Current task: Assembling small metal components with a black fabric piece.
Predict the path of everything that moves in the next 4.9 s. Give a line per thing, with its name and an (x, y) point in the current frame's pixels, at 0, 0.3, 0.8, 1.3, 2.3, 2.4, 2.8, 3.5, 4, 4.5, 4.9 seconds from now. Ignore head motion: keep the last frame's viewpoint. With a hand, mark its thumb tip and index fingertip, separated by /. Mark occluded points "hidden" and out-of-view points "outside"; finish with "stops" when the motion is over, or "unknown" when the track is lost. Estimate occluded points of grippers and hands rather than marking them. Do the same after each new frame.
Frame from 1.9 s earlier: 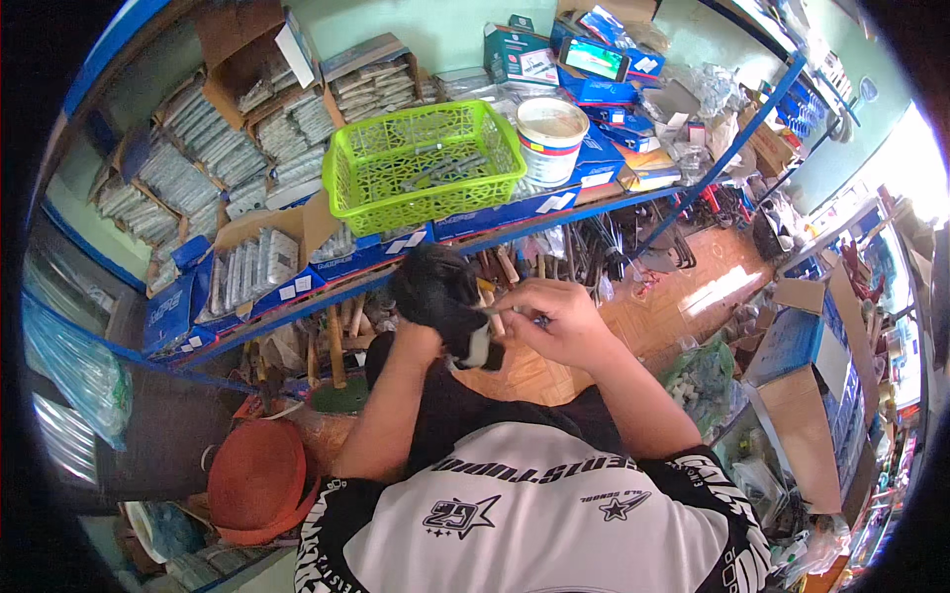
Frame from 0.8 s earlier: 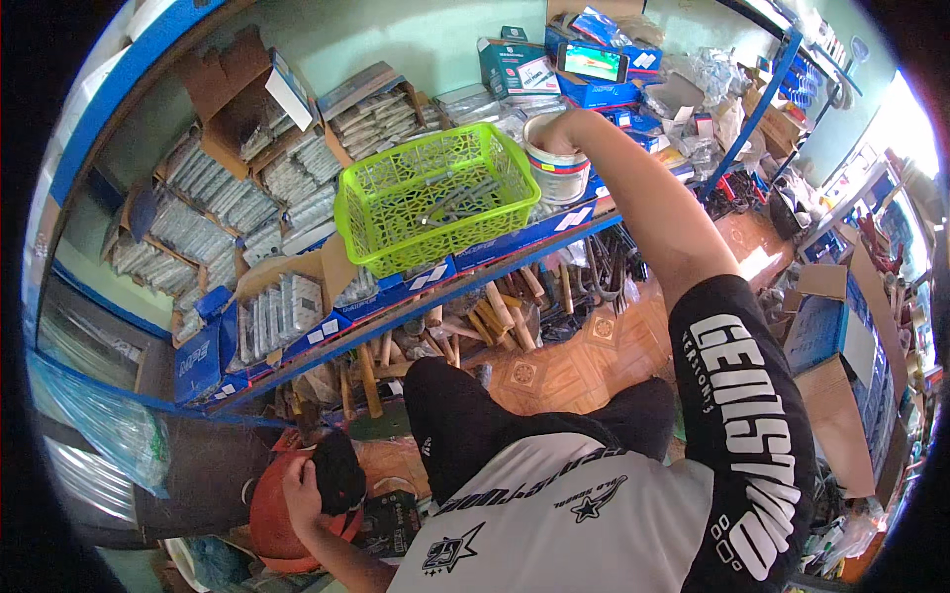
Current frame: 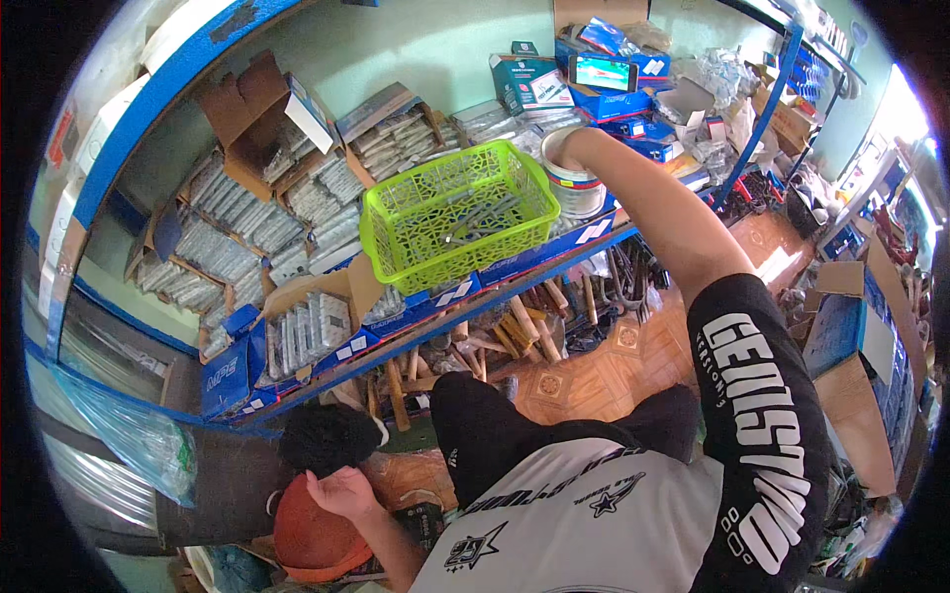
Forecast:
black cloth with a white stripe: (330, 437) (337, 411) (379, 371) (571, 344) (573, 390) (564, 393) (577, 399) (570, 389) (585, 387) (581, 384) (576, 395)
silver metal bolt: hidden hidden (616, 191) (620, 369) (625, 376) (576, 379) (590, 368) (604, 358) (598, 367) stops
left hand: (307, 479)/(309, 453) (343, 440)/(309, 412) (386, 385)/(362, 356) (543, 329)/(548, 311) (531, 349)/(582, 321) (517, 353)/(574, 324) (531, 366)/(584, 348) (513, 370)/(579, 345) (576, 358)/(580, 351) (573, 374)/(570, 352) (565, 397)/(581, 362)
right hand: (567, 181)/(555, 173) (579, 171)/(565, 167) (625, 198)/(630, 187) (595, 366)/(597, 363) (594, 376)/(594, 359) (589, 388)/(586, 368) (599, 384)/(587, 366) (613, 372)/(610, 346) (609, 383)/(602, 363) (597, 388)/(602, 375) (602, 378)/(602, 365)

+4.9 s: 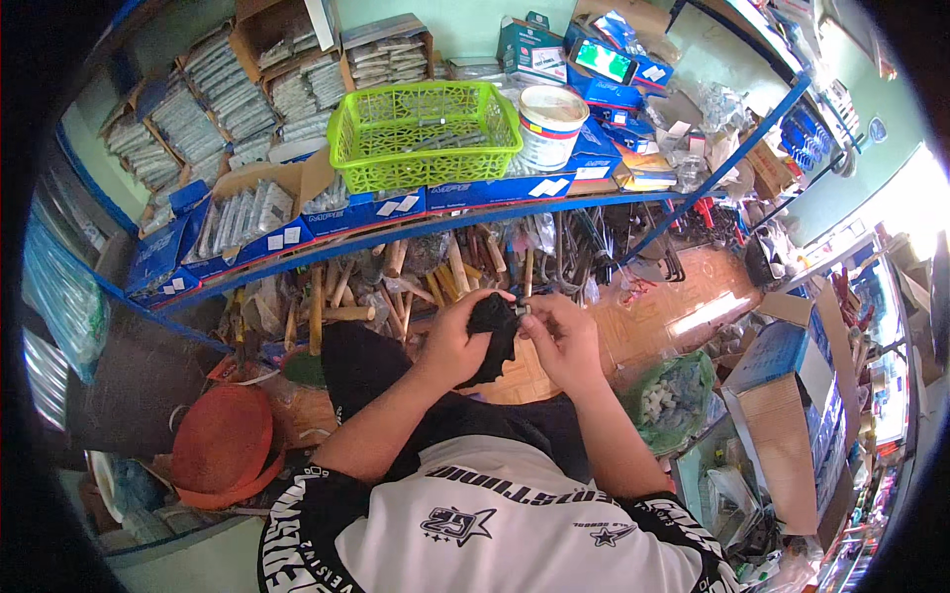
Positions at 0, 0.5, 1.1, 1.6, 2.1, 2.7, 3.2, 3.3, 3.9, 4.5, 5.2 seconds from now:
black cloth with a white stripe: (494, 331) (357, 297) (269, 353) (269, 357) (286, 343) (475, 291) (453, 316) (444, 311) (435, 324) (447, 352) (423, 315)
silver metal bolt: (521, 310) (504, 136) hidden hidden hidden hidden hidden hidden hidden hidden hidden
silver metal bolt: hidden hidden hidden hidden hidden (520, 296) (488, 337) (477, 338) (463, 346) (463, 382) (478, 327)
left hand: (482, 330)/(506, 297) (301, 282)/(340, 255) (227, 361)/(244, 327) (227, 363)/(245, 332) (241, 352)/(263, 309) (463, 260)/(466, 236) (432, 307)/(433, 285) (424, 307)/(424, 285) (410, 321)/(410, 287) (410, 332)/(434, 336) (361, 312)/(416, 277)
right hand: (525, 319)/(528, 307) (509, 140)/(515, 137) (526, 138)/(521, 135) (530, 119)/(530, 117) (566, 96)/(565, 89) (509, 294)/(510, 271) (496, 350)/(491, 349) (490, 355)/(489, 345) (493, 352)/(475, 361) (487, 377)/(472, 399) (486, 366)/(475, 361)

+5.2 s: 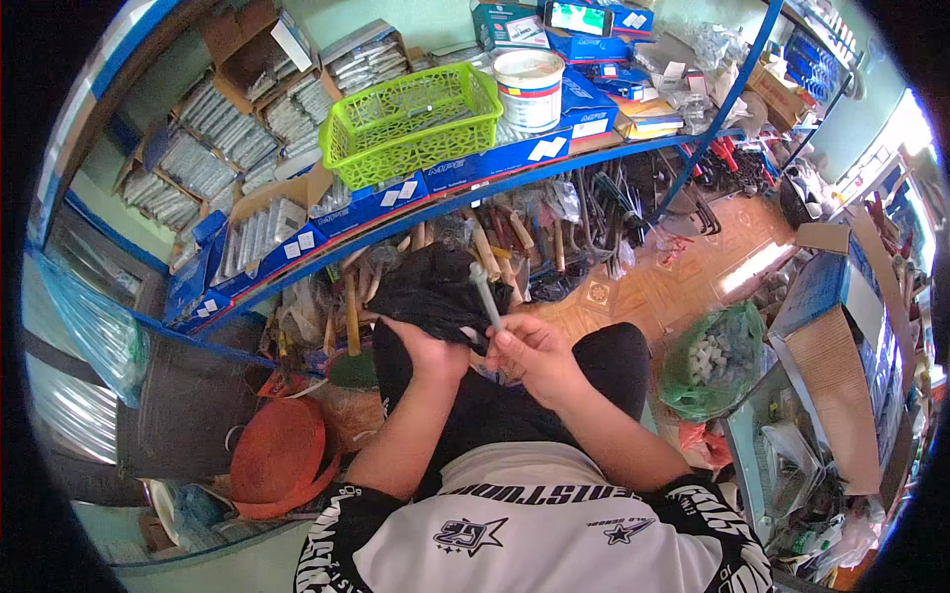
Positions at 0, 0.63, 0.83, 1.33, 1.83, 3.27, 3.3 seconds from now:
black cloth with a white stripe: (435, 296) (535, 324) (550, 332) (542, 343) (541, 351) stops
silver metal bolt: (487, 298) (524, 288) (545, 293) (556, 329) hidden (555, 320) (555, 321)
left hand: (374, 301)/(422, 260) (511, 305)/(521, 287) (539, 329)/(537, 305) (537, 324)/(545, 321) (537, 353)/(550, 325) (540, 340)/(542, 328) (541, 341)/(542, 328)
right hand: (500, 337)/(489, 333) (596, 291)/(591, 288) (565, 309)/(558, 279) (571, 329)/(566, 316) (554, 336)/(563, 326) (561, 323)/(564, 309) (561, 324)/(565, 310)

